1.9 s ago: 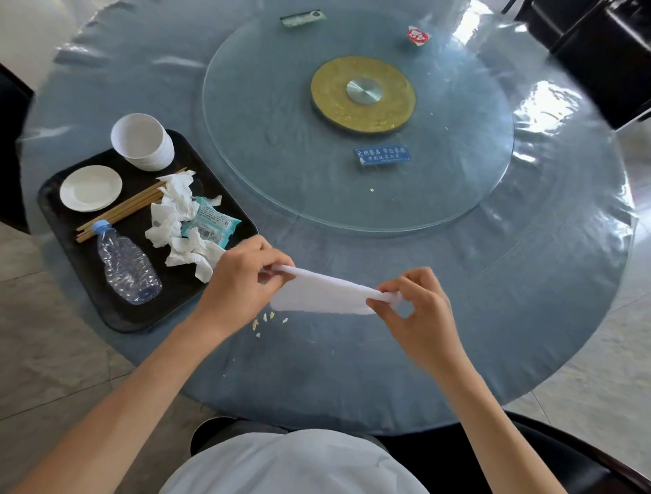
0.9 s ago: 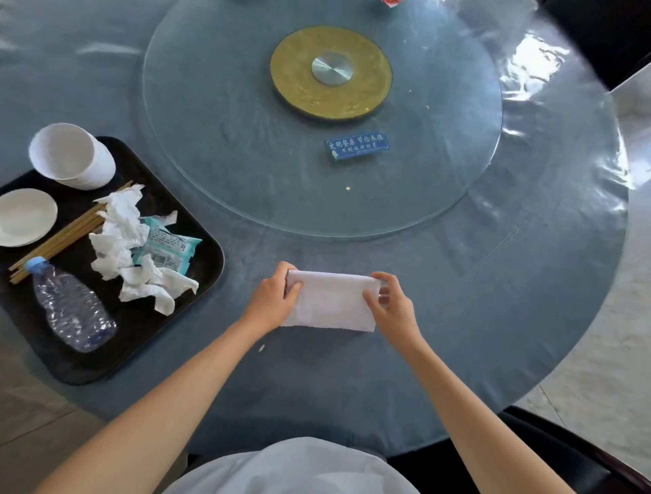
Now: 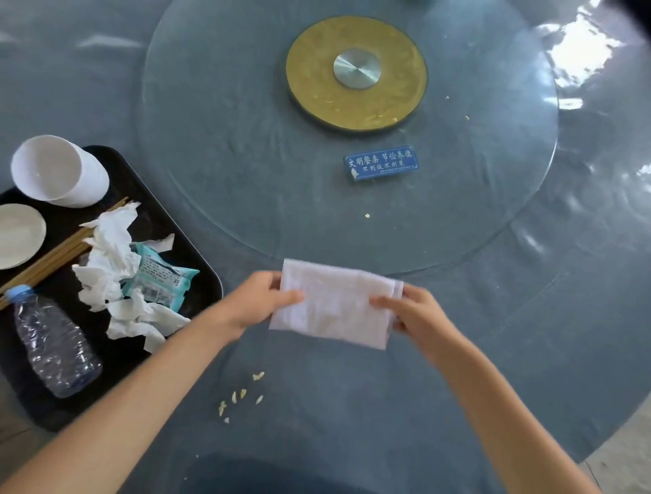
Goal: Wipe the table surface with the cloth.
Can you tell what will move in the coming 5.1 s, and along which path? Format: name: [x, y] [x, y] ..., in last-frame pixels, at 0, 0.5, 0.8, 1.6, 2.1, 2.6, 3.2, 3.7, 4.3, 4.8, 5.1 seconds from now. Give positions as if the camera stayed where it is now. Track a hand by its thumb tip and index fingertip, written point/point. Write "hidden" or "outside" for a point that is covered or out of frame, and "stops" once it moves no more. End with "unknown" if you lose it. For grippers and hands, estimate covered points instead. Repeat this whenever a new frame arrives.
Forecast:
white cloth: [336, 304] [347, 159] [338, 159] [313, 238] [346, 121] [299, 174] [352, 158] [352, 147] [310, 249] [394, 112] [324, 209]
round glass turntable with yellow hub: [357, 71] [357, 71] [357, 71] [357, 70] [358, 68] [357, 70] [358, 69] [358, 73] [360, 98] [358, 69] [357, 69]
left hand: [299, 299]/[302, 295] [307, 154]/[302, 145] [286, 189]/[283, 166] [252, 174]/[254, 151] [262, 164]/[261, 141] [275, 158]/[278, 135] [291, 158]/[291, 136] [279, 155]/[281, 132] [277, 161]/[276, 137] [307, 180]/[306, 157] [286, 172]/[290, 148]
right hand: [373, 307]/[370, 298] [385, 157]/[401, 140] [329, 160]/[321, 138] [314, 236]/[303, 225] [338, 110]/[340, 102] [304, 171]/[290, 157] [354, 158]/[337, 147] [346, 150]/[359, 150] [316, 251]/[290, 237] [392, 92]/[390, 84] [331, 215]/[315, 201]

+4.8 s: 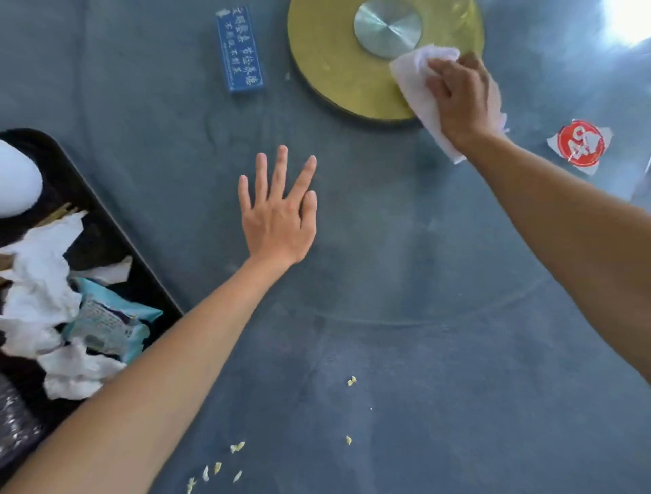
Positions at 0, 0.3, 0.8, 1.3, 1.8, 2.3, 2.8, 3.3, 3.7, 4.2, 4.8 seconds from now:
white cloth: [435, 100] [330, 235] [462, 35] [308, 281] [433, 78] [317, 319] [376, 158] [443, 116] [314, 299] [345, 242] [416, 158]
left hand: [308, 195]/[309, 162] [281, 180]/[287, 146] [300, 192]/[297, 157] [261, 167]/[270, 136] [304, 192]/[313, 161] [263, 165]/[276, 133] [293, 181]/[299, 149] [304, 168]/[304, 140] [283, 172]/[292, 142] [296, 188]/[296, 154] [300, 229]/[306, 196]
right hand: [437, 71]/[434, 57] [339, 243]/[318, 224] [473, 9]/outside [325, 292]/[288, 272] [447, 51]/[444, 41] [335, 315]/[299, 308] [380, 162]/[371, 140] [453, 91]/[449, 73] [334, 304]/[298, 298] [353, 251]/[336, 228] [416, 154]/[408, 127]

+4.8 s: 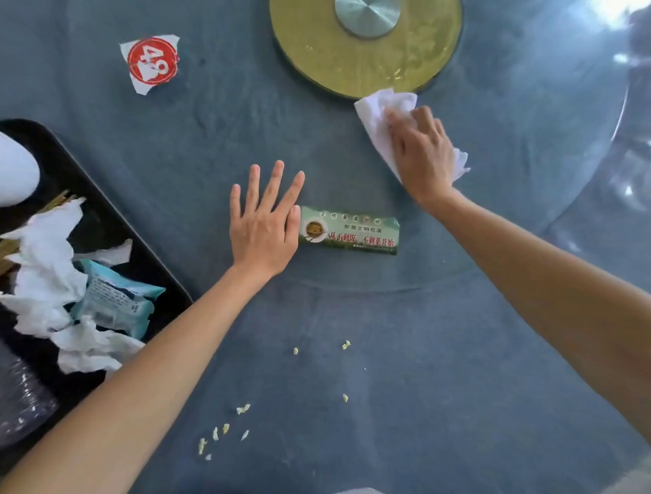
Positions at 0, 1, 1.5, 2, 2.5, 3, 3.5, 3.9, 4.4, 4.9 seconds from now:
white cloth: [399, 138] [344, 322] [280, 407] [267, 389] [253, 420] [273, 391] stops
round glass turntable with yellow hub: [367, 12] [364, 58] stops
left hand: [291, 209]/[295, 177] [292, 320]/[321, 294] [229, 408]/[254, 390] [211, 393]/[231, 372] [201, 433]/[213, 401] [219, 446]/[219, 398] outside outside outside/[200, 492] outside
right hand: [398, 133]/[389, 108] [367, 327]/[355, 312] [323, 432]/[302, 411] [301, 393]/[280, 376] [278, 428]/[270, 404] [274, 439]/[270, 393] outside outside [248, 469]/[248, 438] [259, 478]/[247, 449]

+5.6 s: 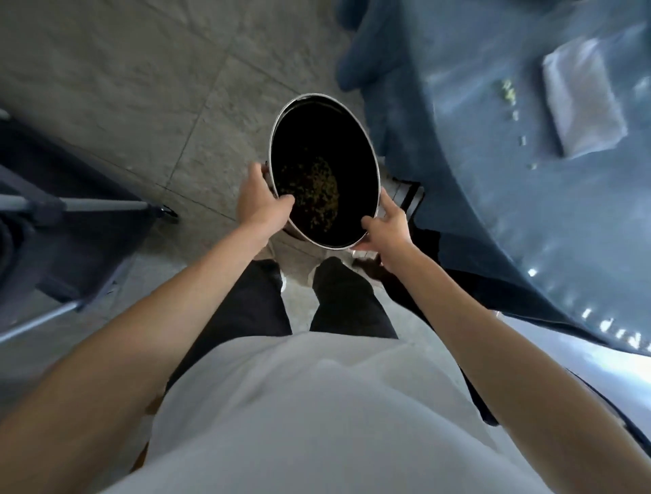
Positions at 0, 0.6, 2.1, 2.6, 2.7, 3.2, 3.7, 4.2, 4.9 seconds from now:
white cloth: [584, 98] [584, 98] [421, 148] [608, 166] [598, 175] [436, 153] [506, 98] [393, 145] [476, 108]
small black waste bin: [323, 171] [369, 153] [391, 163] [399, 170] [401, 172] [405, 174] [387, 146] [374, 158] [361, 161]
left hand: [287, 199]/[274, 175] [332, 171]/[336, 160] [376, 168]/[369, 149] [376, 180]/[370, 161] [378, 181]/[373, 161] [382, 179]/[391, 162] [360, 164]/[357, 139] [353, 165]/[353, 146] [331, 182]/[327, 156]
right hand: [365, 227]/[373, 185] [436, 176]/[428, 160] [430, 152]/[426, 107] [630, 165]/[650, 125] [611, 181]/[642, 136] [450, 156]/[447, 112] [515, 104]/[527, 46] [404, 149]/[392, 106] [486, 108]/[494, 68]

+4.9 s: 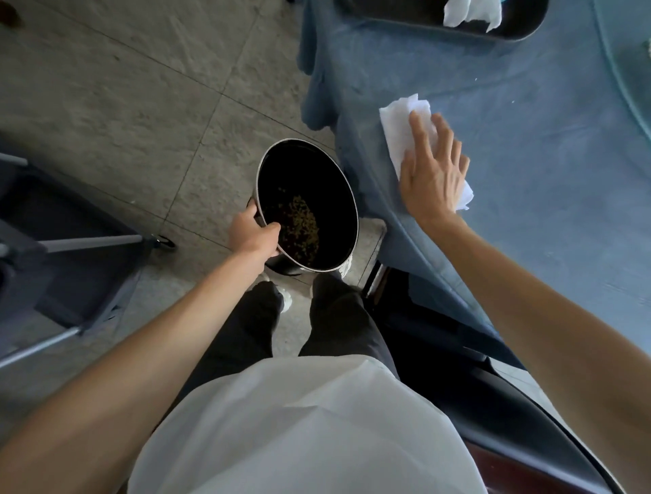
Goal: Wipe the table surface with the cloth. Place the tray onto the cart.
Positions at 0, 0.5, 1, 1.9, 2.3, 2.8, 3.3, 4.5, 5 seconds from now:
white cloth: [417, 151] [426, 163] [426, 163] [426, 163] [426, 163] [426, 163] [416, 163] [305, 7] outside
small black waste bin: [306, 207] [289, 221] [296, 235] [294, 240] [286, 242] stops
left hand: [274, 229]/[270, 204] [242, 251]/[234, 220] [252, 253]/[254, 236] [266, 255]/[261, 237] [260, 227]/[243, 209] [300, 172]/[284, 123] [399, 123]/[383, 92] outside outside
right hand: [414, 155]/[418, 117] [324, 221]/[329, 207] [310, 241]/[314, 235] [305, 241]/[309, 232] [280, 217]/[298, 194] [318, 203]/[358, 159] [452, 202]/[467, 212] [366, 7]/[328, 24] outside

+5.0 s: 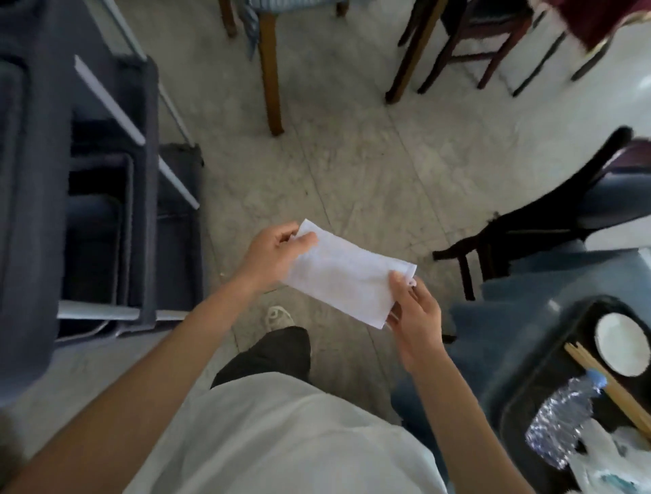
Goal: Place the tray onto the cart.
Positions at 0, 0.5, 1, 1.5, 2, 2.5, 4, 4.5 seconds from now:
white cloth: [348, 275] [190, 92] outside [69, 2] outside outside hidden hidden
left hand: [315, 235]/[296, 254] [112, 44]/[103, 80] outside outside outside [85, 22]/outside [374, 119]/[402, 135] [588, 192]/outside
right hand: [395, 276]/[388, 275] [232, 78]/[227, 72] outside outside outside outside [312, 95]/[283, 112] [510, 202]/[537, 266]

